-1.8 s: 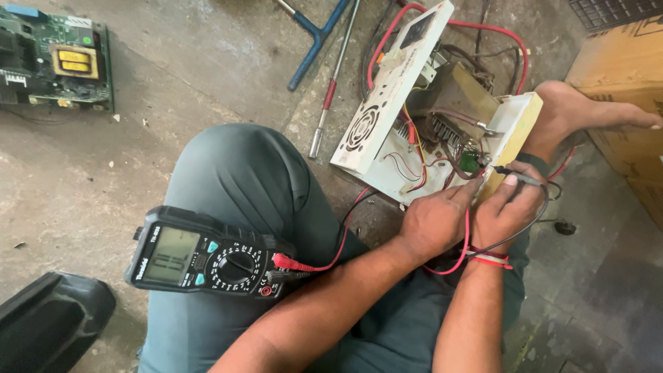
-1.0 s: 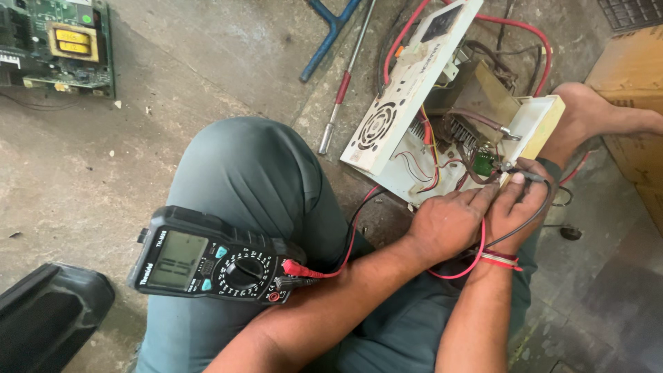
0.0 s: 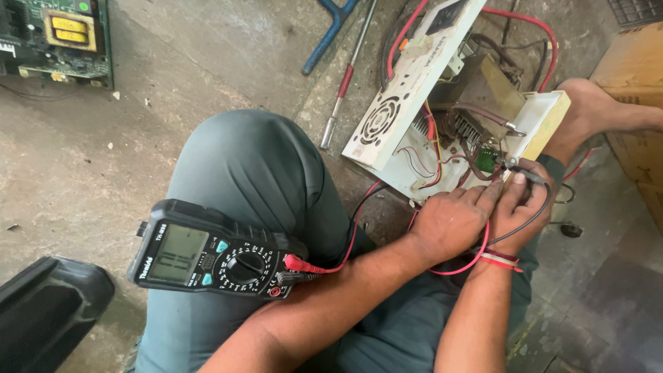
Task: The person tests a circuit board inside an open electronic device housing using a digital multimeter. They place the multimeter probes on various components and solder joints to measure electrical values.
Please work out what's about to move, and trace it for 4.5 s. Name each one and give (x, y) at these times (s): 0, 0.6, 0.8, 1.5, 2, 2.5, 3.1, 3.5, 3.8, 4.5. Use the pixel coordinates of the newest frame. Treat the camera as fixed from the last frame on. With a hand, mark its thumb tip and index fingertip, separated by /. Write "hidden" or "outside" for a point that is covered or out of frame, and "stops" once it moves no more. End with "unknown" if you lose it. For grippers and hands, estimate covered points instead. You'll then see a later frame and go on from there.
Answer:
red multimeter probe: (498, 174) (493, 171) (491, 174) (492, 180) (511, 222) (464, 242) (469, 223) (455, 234) (502, 230) (483, 206)
black multimeter probe: (528, 173) (519, 174) (515, 177) (518, 182) (553, 215) (578, 237) (552, 248) (562, 253) (568, 244) (567, 244)
left hand: (483, 210)/(494, 182) (489, 208)/(492, 181) (487, 211)/(487, 184) (482, 218)/(488, 188) (475, 252)/(508, 224) (460, 240)/(475, 221) (469, 239)/(465, 209) (466, 239)/(462, 210) (487, 251)/(511, 235) (481, 233)/(499, 212)
right hand: (522, 174)/(524, 165) (513, 178)/(512, 172) (510, 184)/(505, 179) (512, 187)/(510, 184) (555, 220)/(553, 210) (580, 242)/(575, 223) (544, 250)/(553, 236) (549, 254)/(568, 248) (561, 244)/(580, 235) (568, 241)/(565, 233)

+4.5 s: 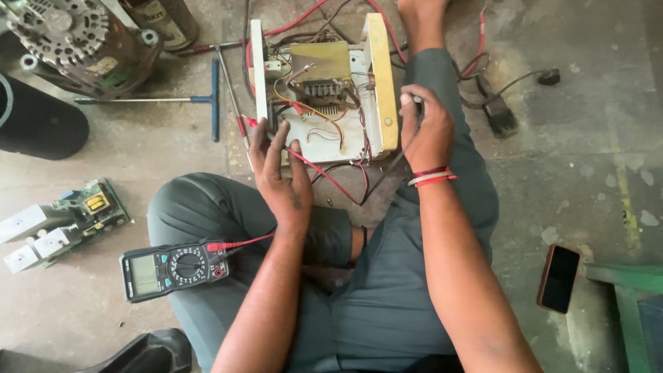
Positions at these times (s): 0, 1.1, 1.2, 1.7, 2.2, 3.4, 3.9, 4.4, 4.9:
red multimeter probe: (265, 132) (274, 130) (271, 120) (281, 134) (274, 127) (271, 123) (272, 117) (272, 120) (268, 131)
black multimeter probe: (412, 98) (415, 98) (409, 105) (406, 113) (406, 115) (415, 126) (399, 132) (400, 127) (410, 120)
left hand: (295, 146)/(285, 126) (301, 139)/(289, 119) (304, 139)/(292, 115) (309, 140)/(299, 120) (306, 140)/(294, 120) (308, 154)/(296, 128) (314, 158)/(304, 133) (309, 151)/(297, 133) (306, 152)/(293, 131)
right hand: (406, 97)/(406, 93) (405, 92)/(403, 94) (397, 96)/(395, 103) (389, 101)/(390, 103) (384, 105)/(385, 106) (388, 107)/(393, 110) (373, 122)/(371, 115) (377, 126)/(377, 110) (392, 115)/(397, 98)

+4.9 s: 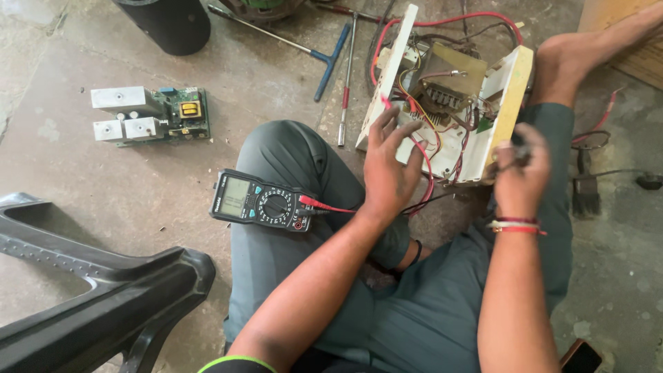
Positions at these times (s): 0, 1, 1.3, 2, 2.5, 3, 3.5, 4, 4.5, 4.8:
red multimeter probe: (393, 113) (491, 160) (595, 226) (610, 212) (618, 204) (532, 164) (503, 164) (543, 137) (522, 134) (543, 133)
black multimeter probe: (515, 155) (493, 184) (513, 190) (556, 205) (585, 214) (563, 194) (543, 175) (524, 158) (508, 155) (531, 157)
green circuit board with heat sinks: (151, 115) (151, 115) (151, 115) (162, 121) (327, 77) (422, 220) (426, 184) (439, 148) (430, 146) (430, 143)
left hand: (419, 146)/(418, 122) (404, 212)/(419, 145) (176, 98)/(142, 18) (152, 150)/(144, 95) (286, 120)/(308, 16) (398, 185)/(390, 203) (398, 140)/(403, 155) (405, 153)/(382, 136) (402, 157)/(390, 152) (398, 148)/(390, 143)
right hand: (499, 144)/(510, 130) (481, 183)/(468, 172) (598, 237)/(584, 221) (597, 233)/(587, 222) (614, 213)/(600, 198) (528, 183)/(504, 170) (498, 170)/(478, 165) (530, 143)/(514, 138) (511, 139)/(498, 137) (531, 143)/(518, 139)

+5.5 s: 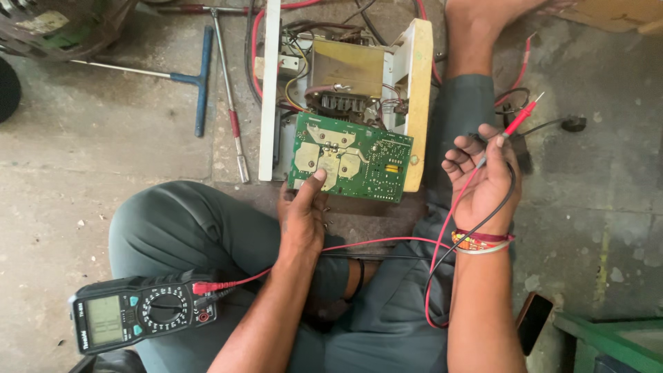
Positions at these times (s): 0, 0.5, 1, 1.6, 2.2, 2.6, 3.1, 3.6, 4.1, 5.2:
red multimeter probe: (510, 128) (507, 130) (506, 127) (507, 126) (484, 126) (462, 130) (358, 193) (333, 213) (360, 231) (359, 225)
black multimeter probe: (487, 144) (484, 147) (487, 144) (486, 145) (450, 161) (424, 172) (388, 188) (368, 203) (368, 233) (372, 226)
green circuit board with heat sinks: (351, 157) (344, 161) (345, 177) (340, 169) (326, 174) (324, 177) (350, 187) stops
black smartphone in orange case: (531, 323) (531, 323) (531, 323) (531, 323) (531, 323) (531, 323) (531, 323) (531, 323) (525, 311) (530, 345)
left hand: (319, 174)/(309, 161) (315, 176)/(306, 164) (317, 197)/(308, 179) (305, 185)/(305, 173) (296, 189)/(291, 175) (293, 191)/(288, 180) (297, 221)/(288, 195) (327, 220)/(333, 209) (375, 228)/(374, 220) (369, 217)/(373, 214)
right hand: (503, 138)/(484, 130) (499, 140)/(480, 132) (499, 137)/(479, 129) (497, 138)/(479, 130) (474, 138)/(454, 128) (450, 146)/(431, 136) (359, 216)/(359, 196) (350, 246)/(352, 194) (501, 298)/(547, 305) (510, 341)/(551, 349)

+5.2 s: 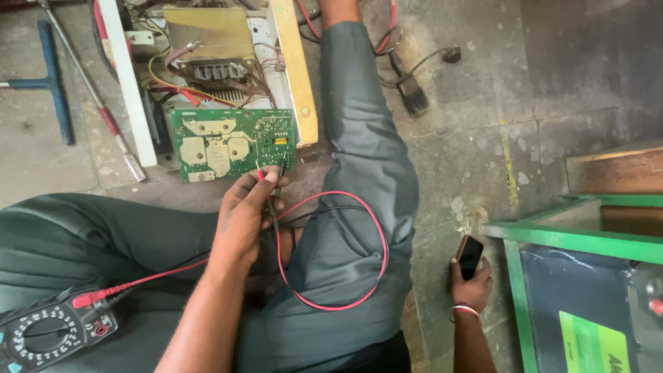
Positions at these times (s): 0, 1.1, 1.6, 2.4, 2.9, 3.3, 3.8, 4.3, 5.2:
red multimeter probe: (265, 186) (266, 183) (268, 183) (257, 189) (257, 173) (256, 157) (255, 153) (253, 152) (249, 150)
black multimeter probe: (279, 184) (277, 183) (278, 182) (265, 161) (315, 115) (269, 129) (258, 136) stops
left hand: (272, 175)/(279, 172) (271, 172)/(279, 170) (279, 177)/(280, 168) (274, 188)/(275, 179) (244, 162)/(269, 159) (248, 151)/(268, 148) stops
right hand: (452, 261)/(486, 257) (452, 260)/(496, 248) (454, 258)/(503, 251) (276, 166)/(269, 150) (312, 117)/(301, 102) (275, 136)/(265, 117) (261, 138)/(257, 125) (267, 138)/(263, 127) (265, 137)/(262, 128)

